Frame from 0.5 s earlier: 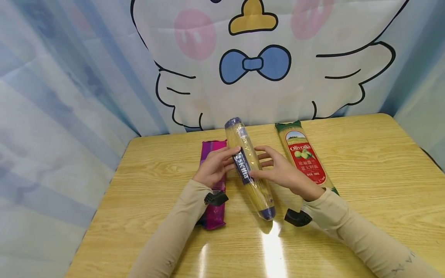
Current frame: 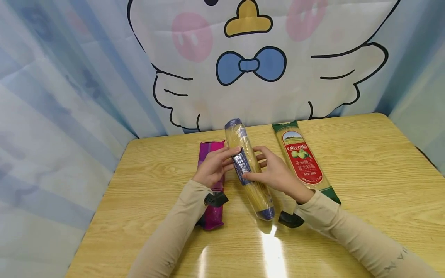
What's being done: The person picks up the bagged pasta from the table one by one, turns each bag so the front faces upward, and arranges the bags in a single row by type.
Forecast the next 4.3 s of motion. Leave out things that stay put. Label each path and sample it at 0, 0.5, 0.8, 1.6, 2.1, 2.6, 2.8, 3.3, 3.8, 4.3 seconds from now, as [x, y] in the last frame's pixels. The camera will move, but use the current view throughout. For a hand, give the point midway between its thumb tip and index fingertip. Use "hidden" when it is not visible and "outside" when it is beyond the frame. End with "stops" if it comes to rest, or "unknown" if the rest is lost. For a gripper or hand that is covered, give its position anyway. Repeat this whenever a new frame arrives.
left hand: [240, 147] [238, 148] [238, 152] [241, 163] [242, 162] [241, 161] [243, 161] [245, 161] [243, 162] [243, 164]

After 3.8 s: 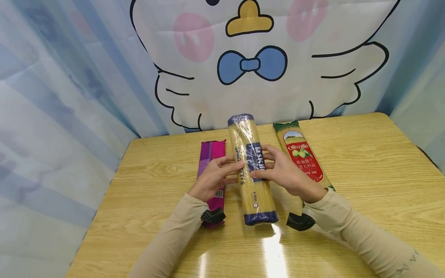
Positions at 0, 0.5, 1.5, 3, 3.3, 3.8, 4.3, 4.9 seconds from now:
clear spaghetti bag with blue ends: [251, 168] [248, 167] [247, 168] [254, 160] [255, 160] stops
right hand: [254, 159] [252, 158] [254, 158] [260, 152] [261, 153] [262, 154] [264, 155] [268, 156]

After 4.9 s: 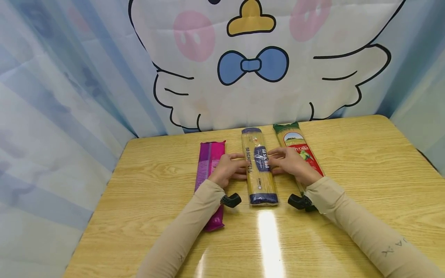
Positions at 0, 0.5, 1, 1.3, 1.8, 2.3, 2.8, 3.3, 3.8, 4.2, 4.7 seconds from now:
left hand: [249, 159] [240, 157] [230, 155] [221, 155] [209, 155] [201, 157] [196, 159] [196, 160] [199, 162] [201, 165] [202, 166]
right hand: [268, 157] [265, 153] [253, 155] [245, 159] [236, 163] [231, 166] [226, 169] [224, 172] [222, 173] stops

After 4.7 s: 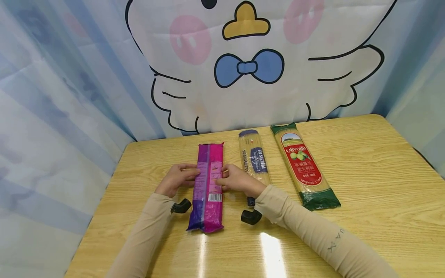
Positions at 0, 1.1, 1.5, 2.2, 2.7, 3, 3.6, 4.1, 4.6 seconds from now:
pink and purple pasta bag: [208, 186] [208, 186] [209, 186] [210, 186] [217, 184] [222, 181] [229, 177] [232, 175] [232, 174]
left hand: [200, 168] [202, 168] [202, 169] [204, 168] [209, 165] [213, 162] [219, 159] [223, 156] [224, 156]
right hand: [219, 176] [218, 176] [217, 175] [215, 173] [220, 172] [224, 169] [230, 165] stops

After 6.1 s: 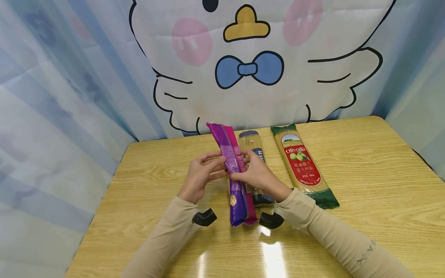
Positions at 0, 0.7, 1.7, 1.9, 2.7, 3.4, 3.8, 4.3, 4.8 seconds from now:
pink and purple pasta bag: [234, 172] [233, 171] [232, 167] [233, 166] [238, 161] [240, 163] [233, 163] [230, 168] [233, 169]

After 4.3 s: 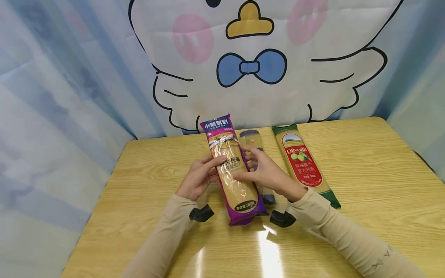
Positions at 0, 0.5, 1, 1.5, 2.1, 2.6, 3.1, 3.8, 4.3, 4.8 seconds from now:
pink and purple pasta bag: [232, 168] [235, 169] [235, 170] [233, 171] [226, 170] [218, 171] [211, 174] [209, 176] stops
left hand: [225, 155] [224, 158] [223, 157] [222, 158] [215, 158] [208, 159] [202, 162] [199, 165] [199, 159] [204, 153]
right hand: [238, 159] [243, 159] [243, 158] [242, 159] [235, 159] [226, 160] [219, 164] [218, 168] [218, 165] [219, 159]

